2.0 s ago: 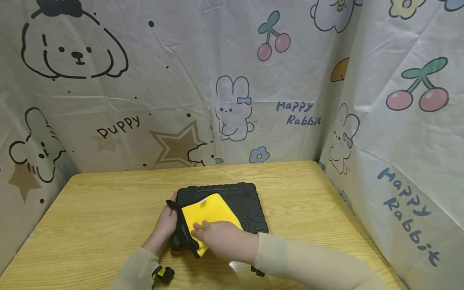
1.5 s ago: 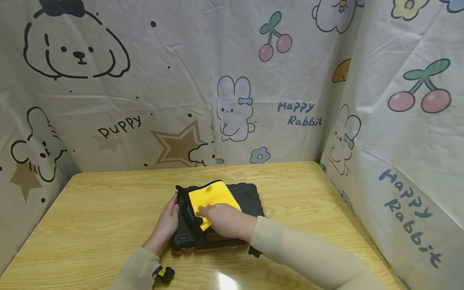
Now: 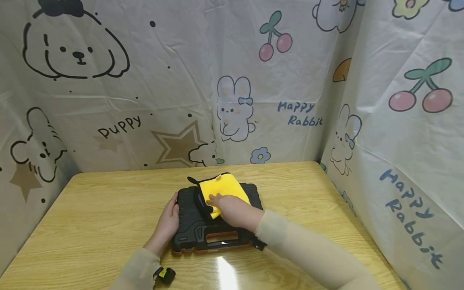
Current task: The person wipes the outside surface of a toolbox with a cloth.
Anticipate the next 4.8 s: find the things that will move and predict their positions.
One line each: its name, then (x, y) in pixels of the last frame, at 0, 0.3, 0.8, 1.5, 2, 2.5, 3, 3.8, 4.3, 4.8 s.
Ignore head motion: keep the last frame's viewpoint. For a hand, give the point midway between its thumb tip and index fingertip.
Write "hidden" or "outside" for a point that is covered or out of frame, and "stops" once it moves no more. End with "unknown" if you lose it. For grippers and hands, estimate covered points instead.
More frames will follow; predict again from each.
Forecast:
yellow and black cloth: (221, 196) (222, 208) (227, 224) (229, 218) (231, 206) (233, 192) (236, 185) (243, 186) (244, 195) (245, 210)
right hand: (211, 204) (213, 218) (218, 235) (223, 228) (224, 214) (225, 200) (228, 191) (234, 190) (234, 201) (237, 219)

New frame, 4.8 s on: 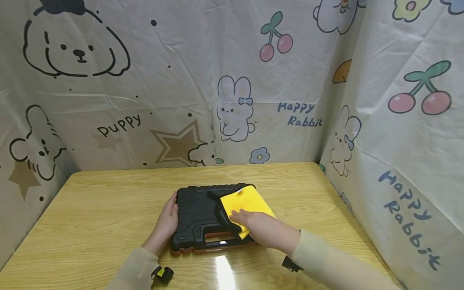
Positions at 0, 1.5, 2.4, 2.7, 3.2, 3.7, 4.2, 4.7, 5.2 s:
yellow and black cloth: (244, 210) (252, 232) (249, 207) (247, 194) (245, 187) (246, 186) (248, 186) (270, 183) (282, 180)
right hand: (236, 219) (249, 239) (244, 214) (241, 201) (239, 192) (239, 191) (250, 186) (271, 176) (284, 176)

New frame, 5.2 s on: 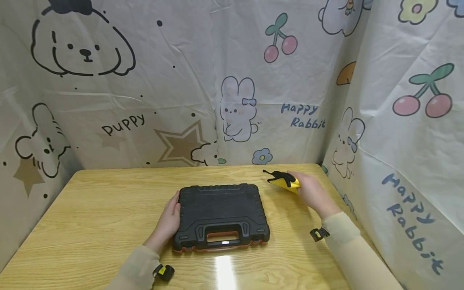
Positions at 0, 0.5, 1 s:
yellow and black cloth: (285, 181) (284, 194) (286, 201)
right hand: (287, 177) (281, 193) (277, 206)

